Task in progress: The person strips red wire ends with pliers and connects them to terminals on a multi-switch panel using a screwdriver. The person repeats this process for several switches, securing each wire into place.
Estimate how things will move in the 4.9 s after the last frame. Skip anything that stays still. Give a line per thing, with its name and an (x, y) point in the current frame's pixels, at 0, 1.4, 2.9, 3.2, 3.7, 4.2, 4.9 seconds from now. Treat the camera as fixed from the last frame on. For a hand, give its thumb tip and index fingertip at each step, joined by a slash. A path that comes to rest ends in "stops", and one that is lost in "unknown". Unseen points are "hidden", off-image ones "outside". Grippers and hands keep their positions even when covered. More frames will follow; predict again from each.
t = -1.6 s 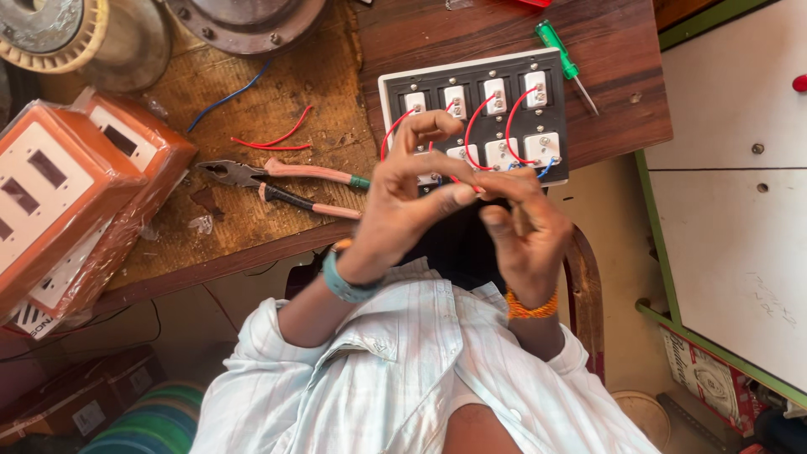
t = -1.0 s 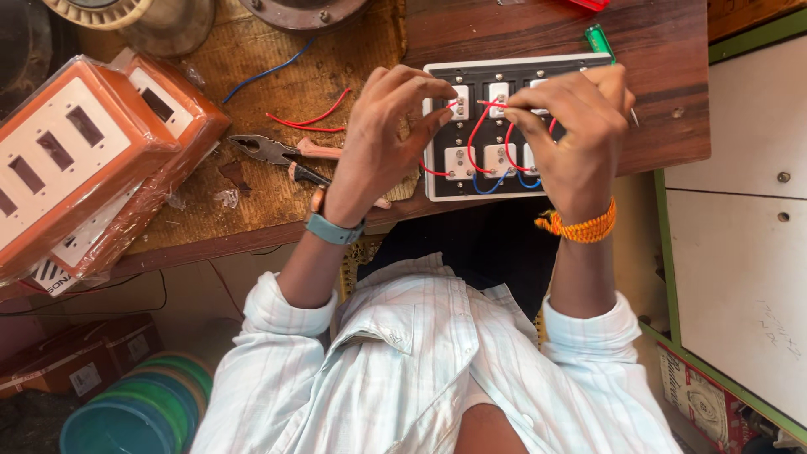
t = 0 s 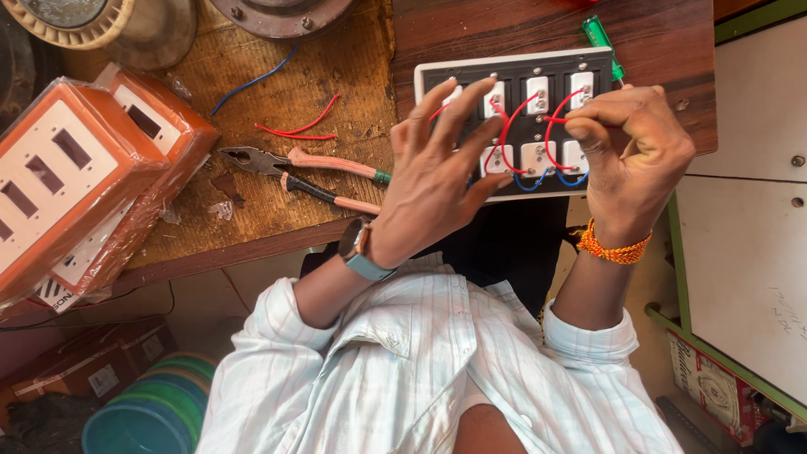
green-handled screwdriver: (613, 63) (613, 63) (580, 100) (517, 93) (507, 98) (501, 97) (493, 92)
short red wire piece: (565, 120) (488, 113) (489, 114) (492, 109) (492, 107) (491, 106) (485, 108)
left hand: (503, 187)/(495, 130) (454, 125)/(452, 106) (463, 130)/(463, 105) (465, 120)/(466, 105) (469, 114)/(475, 95) stops
right hand: (563, 122)/(579, 115) (485, 111)/(499, 107) (580, 112)/(676, 62) (494, 97)/(555, 48) (503, 103)/(527, 80) (495, 103)/(520, 84) (466, 111)/(483, 68)

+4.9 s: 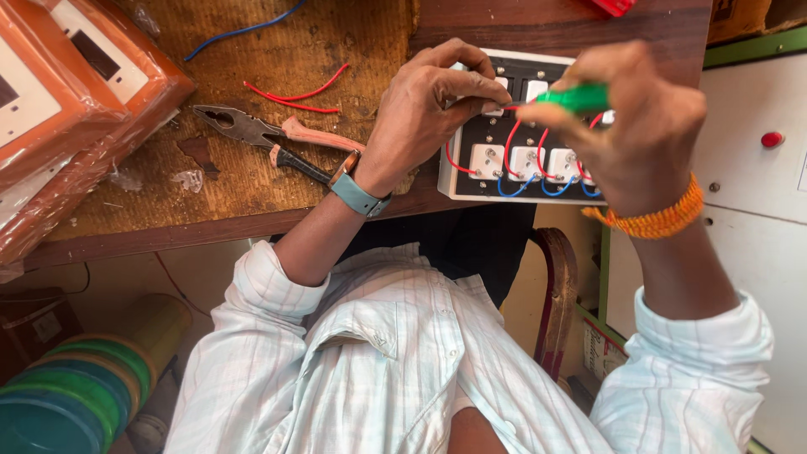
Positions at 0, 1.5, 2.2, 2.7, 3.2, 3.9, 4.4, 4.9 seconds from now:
black and white multi-switch panel: (540, 127) (539, 126) (542, 166) (566, 144) (564, 132) (555, 127) (556, 131) (561, 135)
green-handled screwdriver: (561, 100) (551, 103) (495, 232) (479, 267) (640, 147) (577, 100) (572, 98) (693, 182)
short red wire piece: (518, 108) (519, 108) (538, 118) (552, 125) (550, 110) (529, 108) (544, 116) (558, 125)
left hand: (497, 110)/(507, 94) (491, 108)/(502, 63) (478, 130)/(456, 123) (503, 134)/(518, 100) (509, 122)/(521, 99) (508, 110)/(520, 90) (509, 112)/(514, 53) (514, 123)/(547, 101)
right hand: (519, 112)/(561, 72) (523, 116)/(556, 85) (501, 242)/(500, 230) (486, 265)/(501, 227) (627, 164)/(747, 124) (549, 105)/(585, 67) (523, 93)/(578, 70) (691, 177)/(744, 159)

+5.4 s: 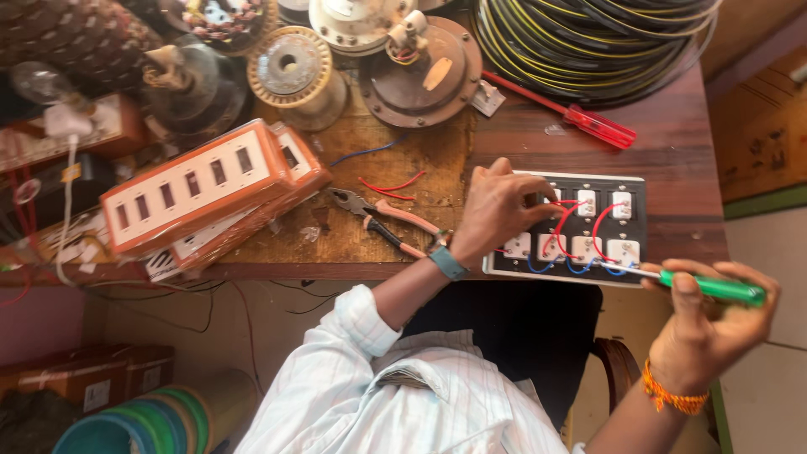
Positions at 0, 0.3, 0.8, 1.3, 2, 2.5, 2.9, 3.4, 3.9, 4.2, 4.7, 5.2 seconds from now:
black and white multi-switch panel: (565, 227) (558, 221) (578, 215) (575, 222) (566, 226) (564, 229) (565, 226) (575, 230) (575, 225) (572, 224) (568, 225) (562, 229)
green-handled screwdriver: (683, 281) (682, 287) (676, 293) (632, 244) (572, 220) (557, 224) (622, 242) (647, 273) (606, 245) (572, 216) (570, 216) (559, 220)
short red wire piece: (561, 206) (548, 205) (538, 209) (528, 213) (538, 217) (535, 219) (531, 215) (527, 209) (524, 204) (534, 204) (535, 207) (538, 210)
left hand: (563, 216)/(551, 199) (551, 213)/(561, 185) (529, 212)/(534, 190) (537, 223)/(537, 188) (540, 223)/(529, 209) (533, 221)/(528, 213) (532, 217)/(525, 215) (549, 223)/(547, 217) (523, 208)/(520, 205) (524, 203)/(528, 195) stops
right hand: (679, 274)/(719, 274) (681, 276)/(718, 279) (684, 295)/(709, 284) (613, 237)/(615, 225) (542, 213)/(552, 212) (538, 216)/(544, 213) (591, 216)/(598, 212) (616, 238)/(621, 242) (567, 221)/(578, 217) (542, 206)/(549, 193) (547, 204)/(551, 201) (547, 215)/(552, 210)

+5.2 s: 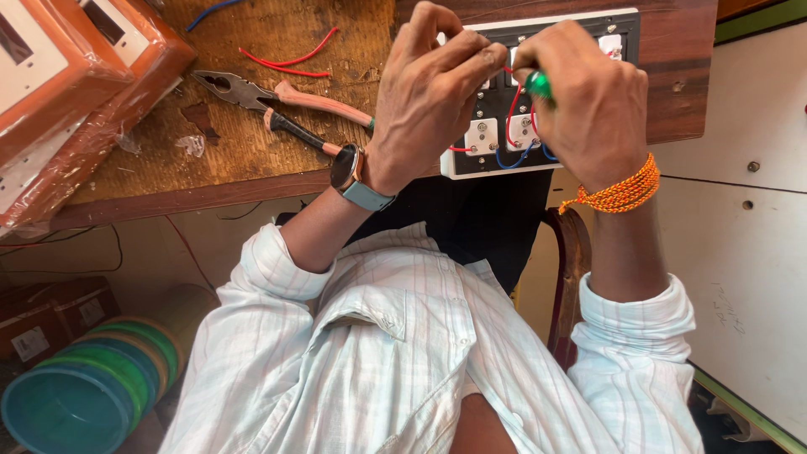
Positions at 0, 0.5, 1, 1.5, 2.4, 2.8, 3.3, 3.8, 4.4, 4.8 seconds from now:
black and white multi-switch panel: (540, 95) (541, 90) (538, 94) (541, 96) (554, 89) (561, 91) (553, 83) (565, 78) stops
green-handled screwdriver: (540, 86) (572, 72) (562, 76) (696, 119) (764, 180) (614, 237) (676, 205) (712, 130) outside outside
short red wire piece: (508, 69) (515, 64) (513, 68) hidden hidden hidden hidden (523, 48) stops
curved red wire piece: (310, 55) (310, 55) (310, 55) (310, 55) (310, 55) (310, 55) (310, 55) (294, 57) (354, 32) (337, 52)
left hand: (490, 71)/(504, 47) (488, 69)/(505, 46) (509, 71)/(502, 50) (502, 76)/(492, 63) (519, 79)/(521, 65) (520, 80)/(519, 76) (510, 76)/(512, 49) (274, 46)/(261, 22) (348, 40)/(340, 24) (363, 56)/(356, 43)
right hand: (523, 79)/(530, 71) (518, 61)/(534, 56) (524, 58)/(541, 36) (709, 82)/(698, 58) (764, 155)/(761, 149) (603, 210)/(604, 210) (654, 195)/(664, 170) unknown

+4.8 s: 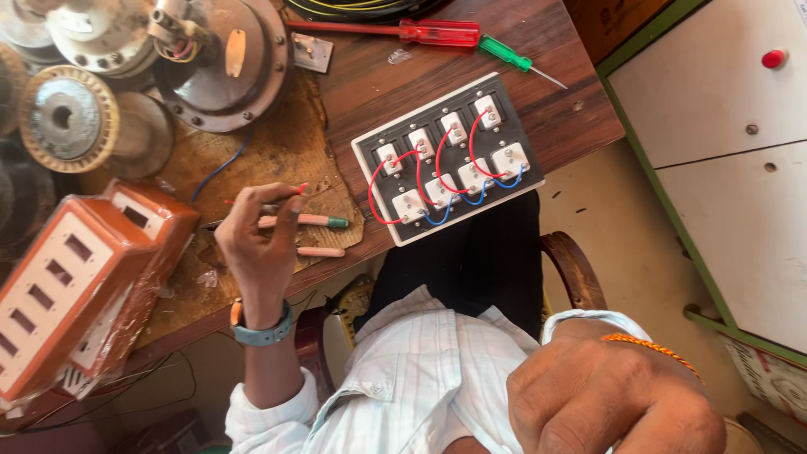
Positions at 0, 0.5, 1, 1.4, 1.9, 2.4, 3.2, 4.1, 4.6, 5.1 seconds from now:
curved red wire piece: (280, 198) (288, 207) (354, 213) (452, 284) (575, 374) (612, 402) (451, 231) (443, 219) (422, 230) (438, 228)
left hand: (296, 195)/(288, 189) (301, 225)/(305, 221) (344, 230)/(361, 221) (357, 236)/(374, 245) (364, 236)/(377, 246) (361, 242)/(376, 249) (449, 294)/(432, 244) (433, 239)/(427, 229) (414, 227)/(399, 235) (423, 244)/(415, 238)
right hand: outside/(628, 451) (475, 227)/(459, 193) (349, 244)/(338, 235) (558, 420)/(562, 406) (608, 305)/(607, 346) (612, 385)/(639, 398) (441, 240)/(456, 238) (435, 223)/(447, 212) (417, 225)/(426, 217) (430, 228)/(436, 224)

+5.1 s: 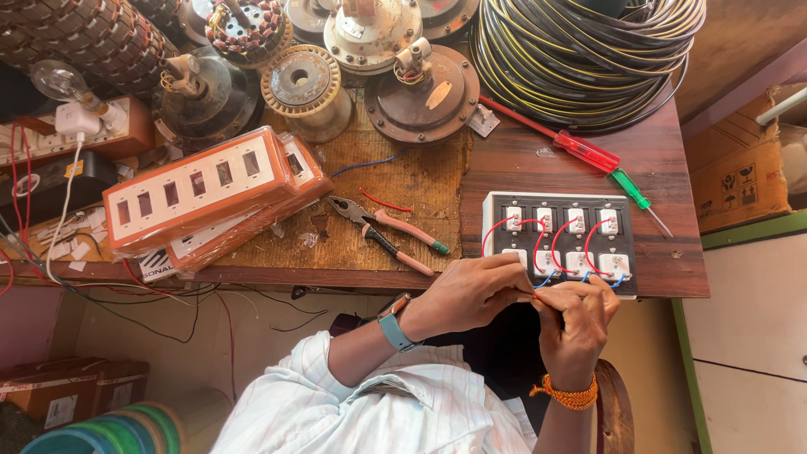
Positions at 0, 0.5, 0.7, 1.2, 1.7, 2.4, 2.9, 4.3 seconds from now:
left hand: (526, 299)/(522, 290) (522, 298)/(523, 288) (523, 297)/(525, 287) (523, 287)/(514, 280) (488, 231)/(503, 207) (528, 280)/(550, 271) (527, 290)/(554, 276) (511, 271)/(509, 272)
right hand: (532, 292)/(539, 291) (532, 290)/(539, 292) (525, 298)/(539, 289) (528, 293)/(536, 290) (627, 299)/(606, 302) (580, 308)/(568, 302) (559, 303)/(547, 293) (512, 294)/(527, 294)

